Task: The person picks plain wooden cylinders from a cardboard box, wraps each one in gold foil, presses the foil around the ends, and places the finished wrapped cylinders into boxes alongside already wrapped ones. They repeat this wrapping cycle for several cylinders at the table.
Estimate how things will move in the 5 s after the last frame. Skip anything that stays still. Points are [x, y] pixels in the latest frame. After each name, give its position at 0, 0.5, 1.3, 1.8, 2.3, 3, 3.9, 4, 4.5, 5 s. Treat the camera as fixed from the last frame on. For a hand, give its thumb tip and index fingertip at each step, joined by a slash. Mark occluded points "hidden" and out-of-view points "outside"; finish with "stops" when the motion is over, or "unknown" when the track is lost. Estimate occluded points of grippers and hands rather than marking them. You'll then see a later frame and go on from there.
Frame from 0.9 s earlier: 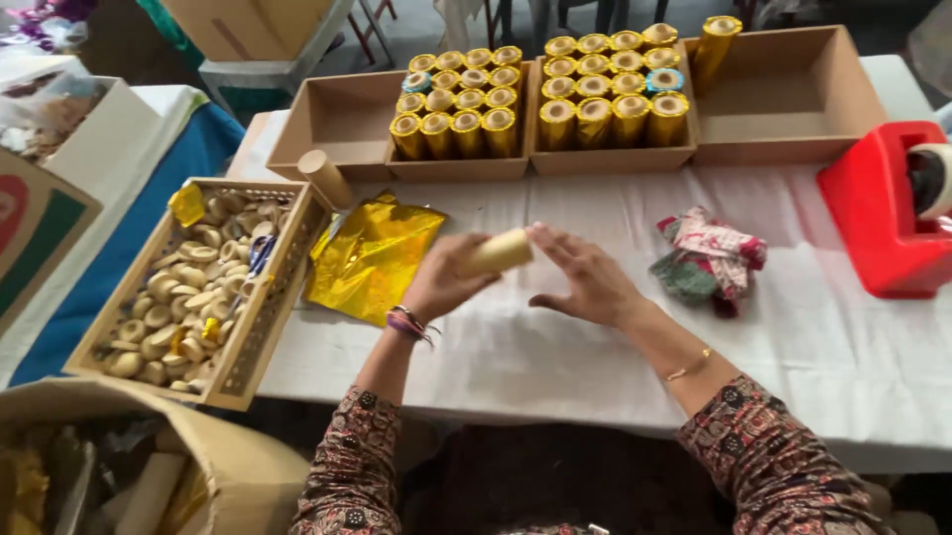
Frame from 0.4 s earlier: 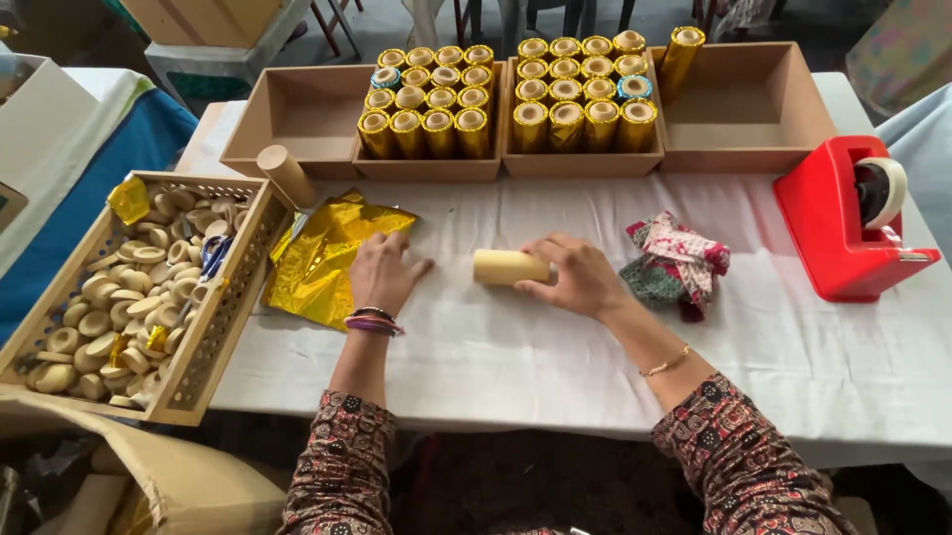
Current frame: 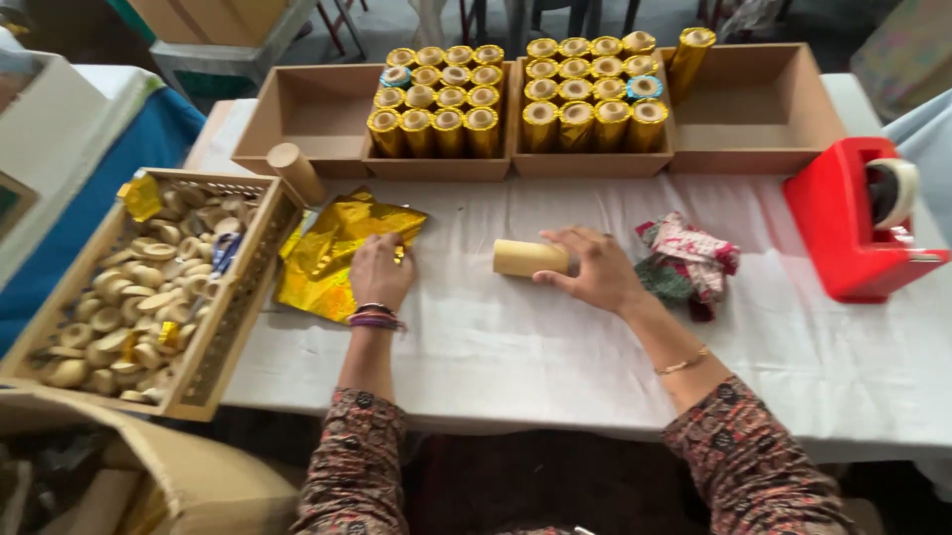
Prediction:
plain wooden cylinder: [531, 259] [509, 286] [509, 286] [509, 286] [525, 287] [525, 286] [376, 232] [387, 243] [394, 236] outside
gold foil sheet with silver back: [342, 257] [331, 259] [328, 255] [337, 239] [347, 236] [338, 231] [338, 228] [331, 230] [234, 239] [308, 224]
left hand: [409, 251]/[398, 245] [396, 248]/[377, 243] [377, 240]/[372, 249] [378, 242]/[365, 246] [362, 232]/[352, 224] [332, 232]/[319, 221] [387, 251]/[322, 222] [367, 250]/[315, 219] [269, 229]/[239, 228] [326, 233]/[315, 235]
right hand: [537, 278]/[546, 237] outside/[829, 7] outside [665, 371]/[594, 288] [515, 308]/[507, 255] [520, 310]/[509, 263] [369, 256]/[370, 204] [388, 264]/[382, 220] [391, 257]/[386, 215] outside

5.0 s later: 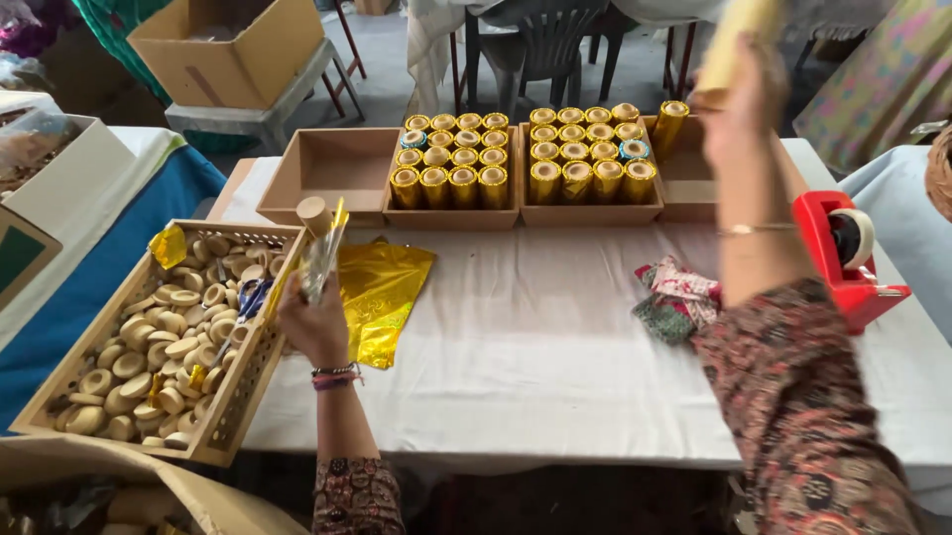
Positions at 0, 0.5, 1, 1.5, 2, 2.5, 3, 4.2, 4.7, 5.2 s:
plain wooden cylinder: [733, 48] [609, 253] [636, 258] [584, 271] [590, 267] [575, 272] [572, 284] [551, 283] stops
gold foil sheet with silver back: [318, 260] [457, 255] [599, 331] [557, 311] [545, 284] [557, 274] [547, 273] [558, 263] stops
left hand: [329, 271]/[318, 273] [473, 278]/[472, 259] [584, 339]/[593, 302] [543, 282]/[522, 238] [514, 273]/[499, 232] [564, 328]/[535, 260] [537, 339]/[528, 265] [527, 301]/[538, 272] [531, 319]/[537, 270] [525, 305]/[534, 267]
right hand: [735, 38]/[733, 42] [591, 266]/[593, 238] [635, 270]/[606, 241] [578, 297]/[572, 260] [581, 281]/[576, 254] [570, 301]/[566, 260] [569, 311]/[561, 266] [564, 340]/[566, 321] [570, 305]/[570, 298] [574, 305]/[567, 261]

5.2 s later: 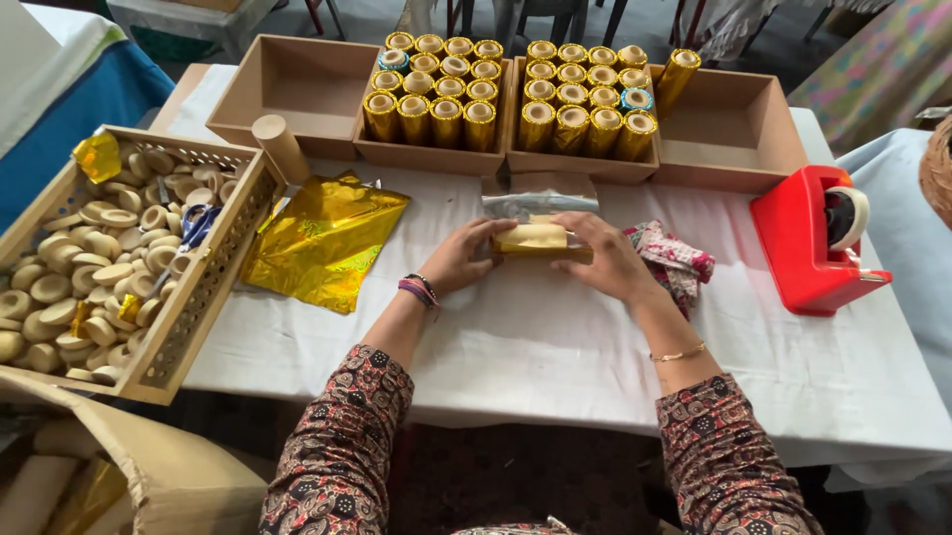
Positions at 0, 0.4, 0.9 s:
right hand: [552, 266]/[551, 219] [557, 267]/[555, 225] [586, 279]/[573, 236]

